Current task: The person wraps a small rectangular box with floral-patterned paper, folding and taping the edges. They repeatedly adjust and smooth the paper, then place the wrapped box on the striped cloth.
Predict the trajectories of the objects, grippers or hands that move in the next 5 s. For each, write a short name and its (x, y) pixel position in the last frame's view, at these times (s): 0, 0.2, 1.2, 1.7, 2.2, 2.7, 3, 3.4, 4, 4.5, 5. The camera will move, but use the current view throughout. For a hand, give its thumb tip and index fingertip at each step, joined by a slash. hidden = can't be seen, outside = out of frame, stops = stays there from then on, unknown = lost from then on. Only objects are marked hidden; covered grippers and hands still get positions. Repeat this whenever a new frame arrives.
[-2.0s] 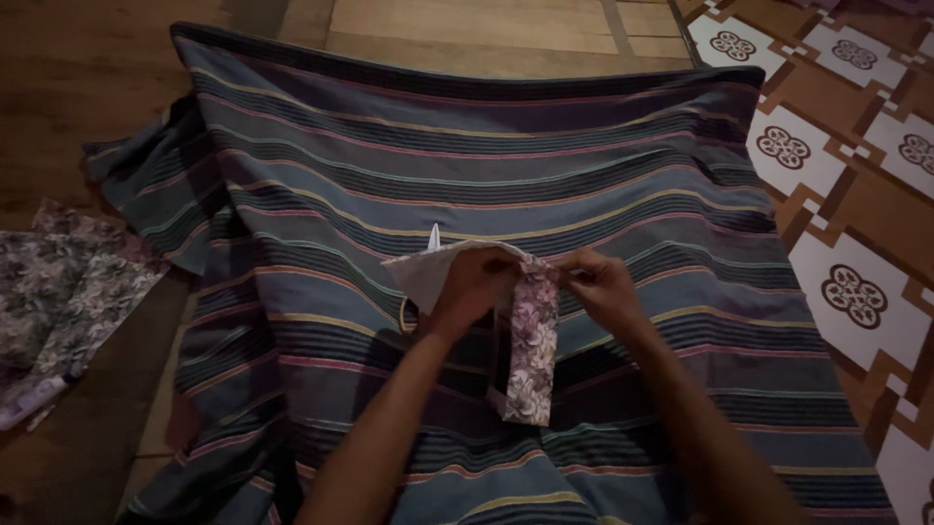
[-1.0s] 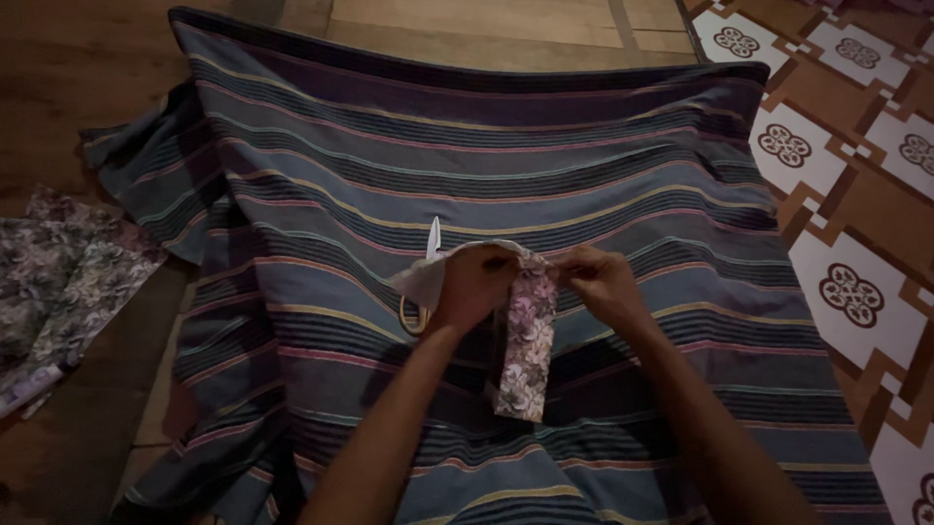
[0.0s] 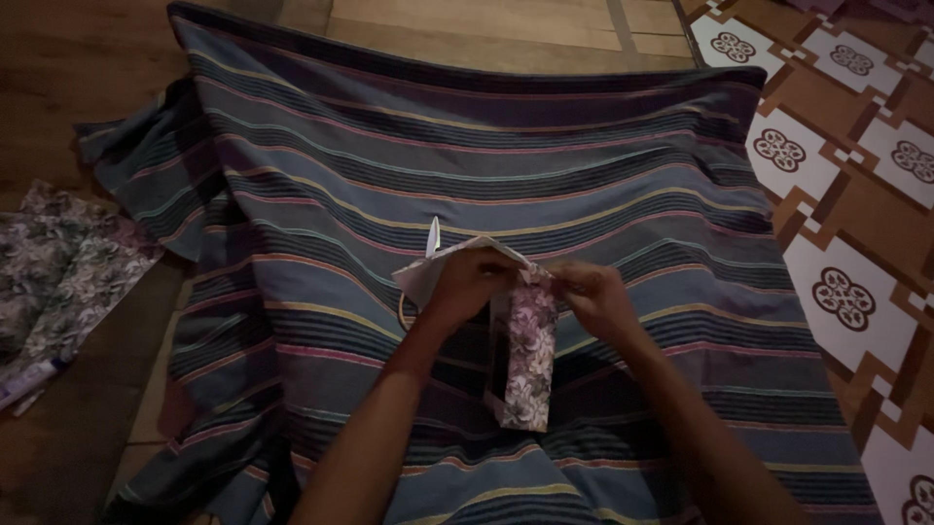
box wrapped in floral paper: (525, 337) (527, 340) (522, 341) (514, 345) (511, 353) (513, 351) (515, 358) (514, 355) (514, 355) (516, 355) (505, 336)
left hand: (513, 279)/(518, 270) (514, 278)/(523, 269) (516, 277)/(518, 266) (502, 282)/(506, 279) (496, 289)/(502, 282) (493, 309)/(465, 325) (510, 283)/(511, 289) (502, 301)/(494, 303) (500, 309)/(512, 297) (487, 296)/(494, 294) (515, 380)/(499, 345)
right hand: (552, 285)/(542, 274) (554, 286)/(546, 273) (549, 282)/(544, 270) (542, 288)/(539, 279) (543, 302)/(529, 282) (543, 302)/(533, 287) (543, 303)/(532, 284) stops

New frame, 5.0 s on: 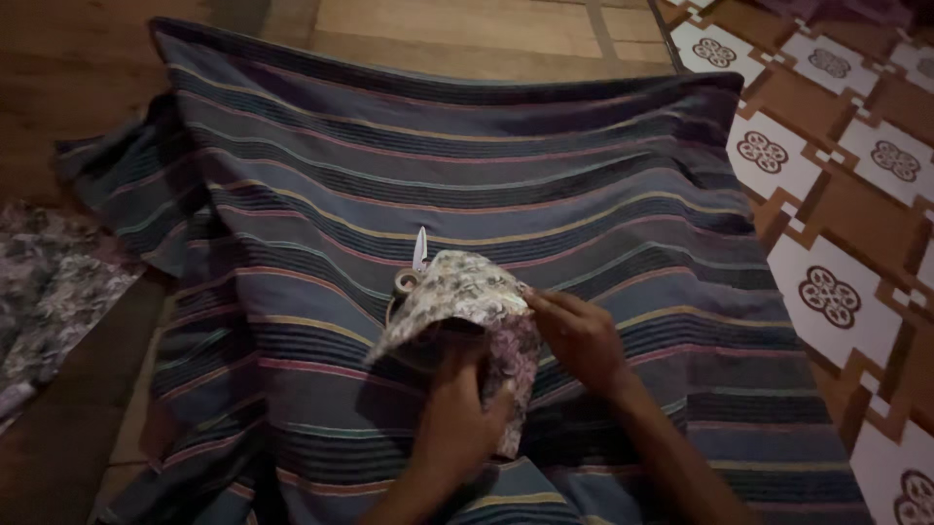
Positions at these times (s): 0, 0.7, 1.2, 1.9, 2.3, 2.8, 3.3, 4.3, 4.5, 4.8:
box wrapped in floral paper: (499, 344) (493, 337) (484, 322) (532, 300) (520, 311) stops
left hand: (510, 388)/(493, 353) (486, 363)/(480, 334) (516, 349)/(513, 337) (520, 317)/(523, 322) (494, 328)/(489, 318) (481, 331)/(484, 321) (486, 330)/(485, 324) (475, 318)/(475, 311) stops
right hand: (537, 317)/(527, 293) (531, 332)/(522, 307) (541, 362)/(536, 333) (533, 354)/(532, 328) (506, 390)/(510, 350) (503, 368)/(504, 333) (496, 372)/(500, 311) (481, 356)/(501, 298) (487, 356)/(488, 314) (487, 357)/(494, 314)

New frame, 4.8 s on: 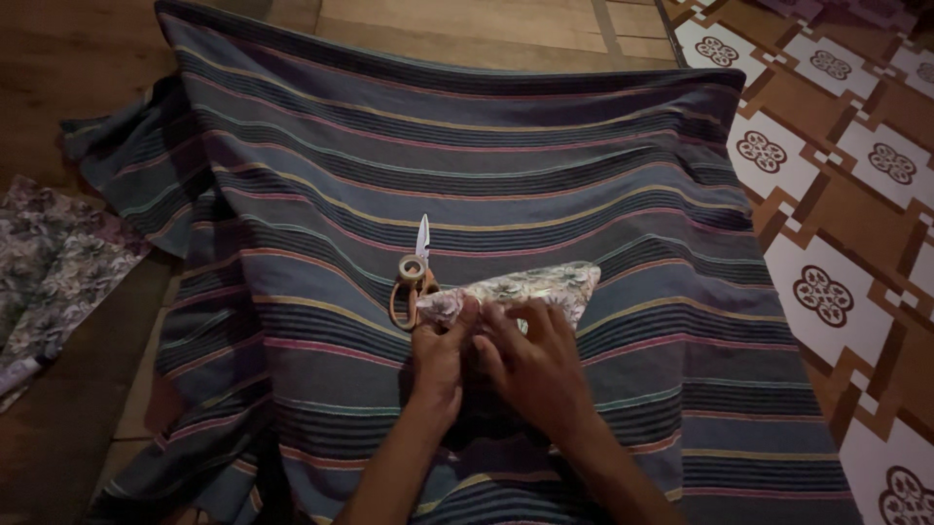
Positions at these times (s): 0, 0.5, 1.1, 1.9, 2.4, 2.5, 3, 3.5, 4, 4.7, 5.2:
box wrapped in floral paper: (511, 299) (515, 295) (519, 320) (510, 303) (504, 306) (504, 305) (504, 304) (503, 305) (521, 299) stops
left hand: (469, 302)/(470, 303) (470, 305)/(468, 299) (473, 307)/(475, 298) (465, 307)/(469, 309) (464, 307)/(456, 287) (467, 305)/(450, 282) (468, 307)/(465, 306) (437, 303)/(428, 304) (477, 340)/(494, 329) (472, 324)/(475, 324) (468, 318)/(491, 311)
right hand: (481, 343)/(488, 301) (466, 346)/(496, 287) (562, 261)/(590, 247) (494, 362)/(499, 339) (476, 362)/(486, 320) (480, 357)/(485, 317) (477, 337)/(484, 322) (481, 343)/(501, 346) (487, 351)/(500, 344) (493, 367)/(500, 338) (486, 359)/(498, 339)

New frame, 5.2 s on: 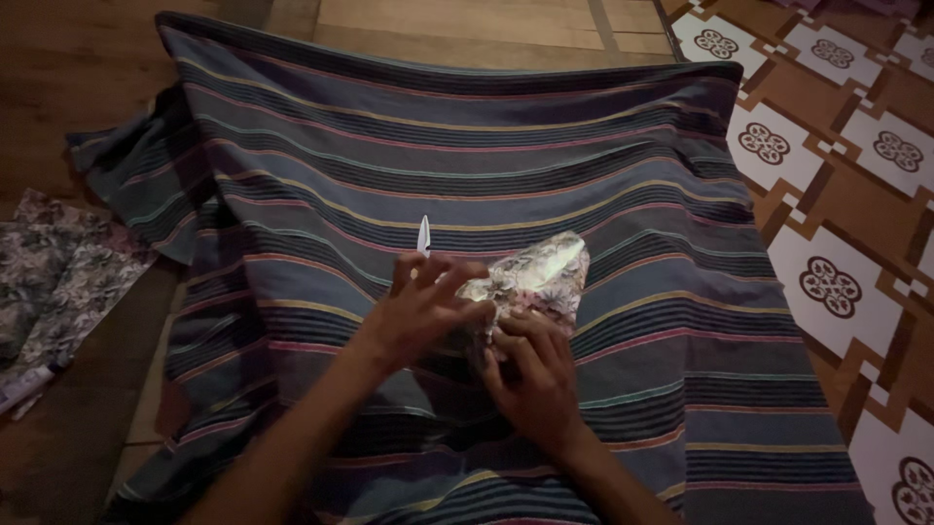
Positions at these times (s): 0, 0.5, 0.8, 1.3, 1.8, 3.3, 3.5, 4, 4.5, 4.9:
box wrapped in floral paper: (518, 295) (500, 296) (498, 299) (501, 301) (504, 300) (509, 290) (512, 301) (499, 356) (505, 381) (499, 392)
left hand: (469, 315)/(490, 307) (459, 313)/(450, 312) (446, 313)/(439, 320) (455, 311)/(467, 316) (422, 295)/(445, 292) (533, 336)/(460, 280) (512, 323)/(451, 256) (526, 334)/(520, 224) (537, 361)/(535, 269) (539, 358)/(532, 288)
right hand: (486, 355)/(498, 335) (490, 355)/(497, 339) (489, 353)/(499, 334) (488, 353)/(500, 339) (490, 354)/(500, 341) (548, 350)/(539, 323) (533, 354)/(516, 316) (561, 284)/(569, 220) (572, 302)/(560, 297) (557, 324)/(528, 305)

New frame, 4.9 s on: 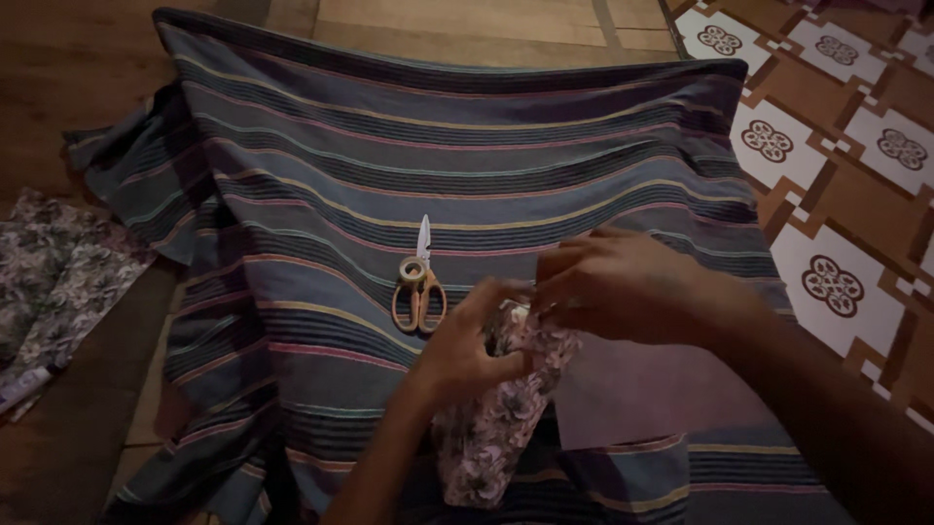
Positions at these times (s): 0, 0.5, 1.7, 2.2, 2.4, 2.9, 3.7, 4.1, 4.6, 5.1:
left hand: (540, 365)/(532, 294) (534, 366)/(522, 296) (509, 334)/(508, 312) (509, 340)/(503, 317) (516, 337)/(500, 316) (516, 334)/(513, 311) (515, 336)/(512, 309) (507, 334)/(511, 308) (508, 335)/(513, 312) (514, 338)/(518, 321)
right hand: (558, 331)/(529, 311) (553, 336)/(526, 327) (568, 360)/(559, 342) (558, 321)/(551, 313) (559, 321)/(556, 312) (559, 324)/(567, 318) (544, 335)/(547, 311) (545, 336)/(546, 316) (550, 332)/(553, 308) (559, 336)/(575, 290)

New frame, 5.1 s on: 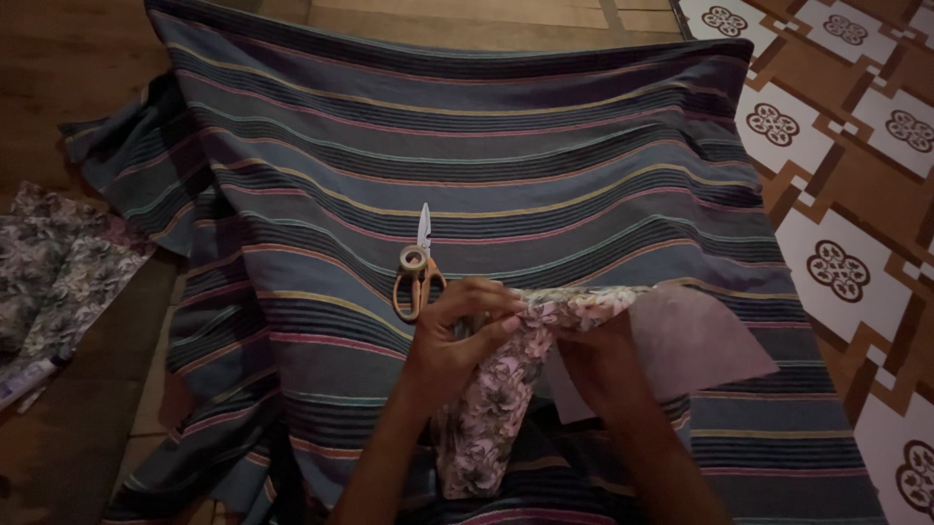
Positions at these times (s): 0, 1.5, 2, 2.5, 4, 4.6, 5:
box wrapped in floral paper: (496, 382) (485, 386) (483, 395) (482, 382) (482, 364) (481, 362) (516, 377)
left hand: (516, 328)/(520, 311) (496, 316)/(498, 305) (511, 341)/(508, 306) (505, 332)/(505, 302) (482, 336)/(472, 319) (478, 347)/(467, 330) (512, 396)/(498, 376)
right hand: (560, 325)/(577, 280) (548, 344)/(569, 291) (522, 334)/(531, 317) (516, 341)/(520, 319) (521, 391)/(510, 368) (585, 359)/(575, 327) (542, 311)/(516, 286)

